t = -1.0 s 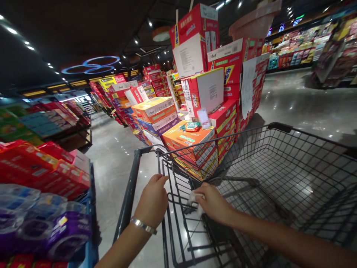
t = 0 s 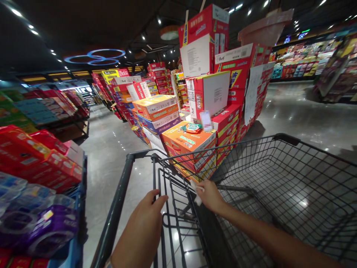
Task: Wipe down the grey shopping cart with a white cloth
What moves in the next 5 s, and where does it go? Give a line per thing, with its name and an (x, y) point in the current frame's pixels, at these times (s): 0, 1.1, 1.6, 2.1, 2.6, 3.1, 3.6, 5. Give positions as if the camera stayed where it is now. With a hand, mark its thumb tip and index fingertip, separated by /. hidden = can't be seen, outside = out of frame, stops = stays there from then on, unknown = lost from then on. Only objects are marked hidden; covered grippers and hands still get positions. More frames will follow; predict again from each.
white cloth: (196, 194) (190, 188) (183, 189) (189, 181) (178, 178) (192, 189) (188, 189) (204, 210)
grey wire shopping cart: (237, 201) (236, 204) (236, 201) (236, 200) (229, 200) (233, 202) (231, 206) (247, 219)
left hand: (149, 211)/(167, 196) (161, 180)/(154, 165) (160, 173)/(152, 161) (163, 175)/(154, 161) (164, 175)/(156, 162) (163, 174)/(157, 162) (166, 173)/(159, 163) (195, 224)/(193, 215)
right hand: (199, 190)/(195, 197) (192, 183)/(188, 183) (184, 188)/(178, 187) (192, 181)/(186, 179) (182, 183)/(175, 181) (198, 192)/(191, 195) (192, 193)/(183, 192) (210, 210)/(201, 210)

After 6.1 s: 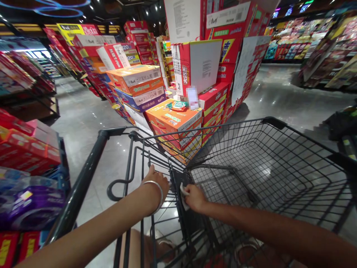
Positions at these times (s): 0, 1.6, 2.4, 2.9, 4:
white cloth: (184, 194) (164, 221) (186, 226) (175, 236) (169, 254)
left hand: (162, 199)/(165, 184) (163, 204)/(172, 192) (161, 198)/(169, 189) (170, 196)/(173, 184) (165, 261)/(164, 241)
right hand: (188, 199)/(183, 198) (174, 235)/(167, 233) (191, 233)/(184, 228) (184, 246)/(179, 242) (175, 260)/(171, 250)

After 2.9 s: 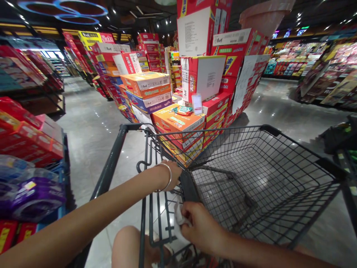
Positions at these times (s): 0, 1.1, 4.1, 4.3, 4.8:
white cloth: (180, 220) (175, 231) (186, 196) (180, 198) (191, 195)
grey wire shopping cart: (220, 185) (218, 185) hidden (216, 176) (219, 176)
left hand: (176, 185)/(178, 176) (172, 236)/(170, 222) unknown
right hand: (187, 229)/(183, 225) (180, 238)/(177, 228) (190, 197)/(188, 194) (185, 198)/(181, 198) (196, 194)/(192, 192)

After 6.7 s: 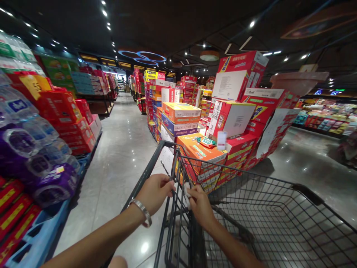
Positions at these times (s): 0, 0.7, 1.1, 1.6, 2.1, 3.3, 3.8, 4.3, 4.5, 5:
white cloth: (187, 191) (184, 169) (183, 176) (183, 168) (189, 184) (191, 189) (192, 192) (186, 181) (186, 184) (194, 205)
grey wire shopping cart: (234, 220) (233, 218) (233, 221) (227, 216) (231, 224) (234, 227) (235, 227) (235, 230) (235, 232) (238, 236)
left hand: (175, 182)/(175, 190) (183, 166)/(181, 173) (179, 168)/(179, 181) (178, 169)/(178, 180) stops
right hand: (191, 199)/(182, 194) (188, 174)/(181, 167) (187, 180)/(179, 177) (185, 172)/(180, 174) (188, 189)/(186, 191) (194, 192)/(189, 190) (192, 198)/(189, 201) (187, 186)/(180, 182) (188, 192)/(180, 187) (197, 215)/(189, 208)

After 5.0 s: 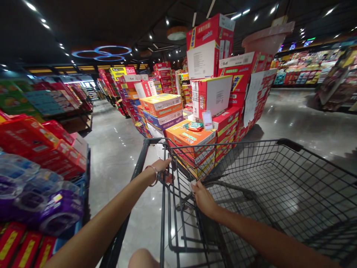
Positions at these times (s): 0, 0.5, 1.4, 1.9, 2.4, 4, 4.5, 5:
white cloth: (193, 186) (196, 196) (187, 192) (198, 201) (200, 207) (201, 253) (198, 228) (207, 228)
grey wire shopping cart: (237, 197) (238, 198) (238, 199) (238, 199) (240, 201) (242, 204) stops
right hand: (198, 193)/(190, 190) (200, 201)/(197, 206) (191, 199)/(182, 198) (206, 209)/(194, 203) (199, 211)/(197, 207) (209, 255)/(199, 254) (212, 242)/(199, 243) (221, 237)/(214, 237)

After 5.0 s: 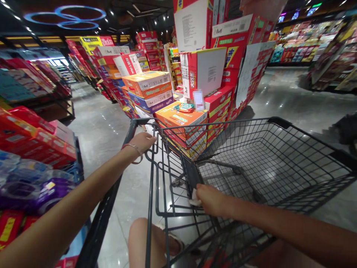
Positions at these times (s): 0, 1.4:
white cloth: (195, 199) (162, 251)
left hand: (157, 139)/(155, 144) (167, 190)/(171, 194)
right hand: (207, 205)/(201, 206) (175, 259)/(168, 262)

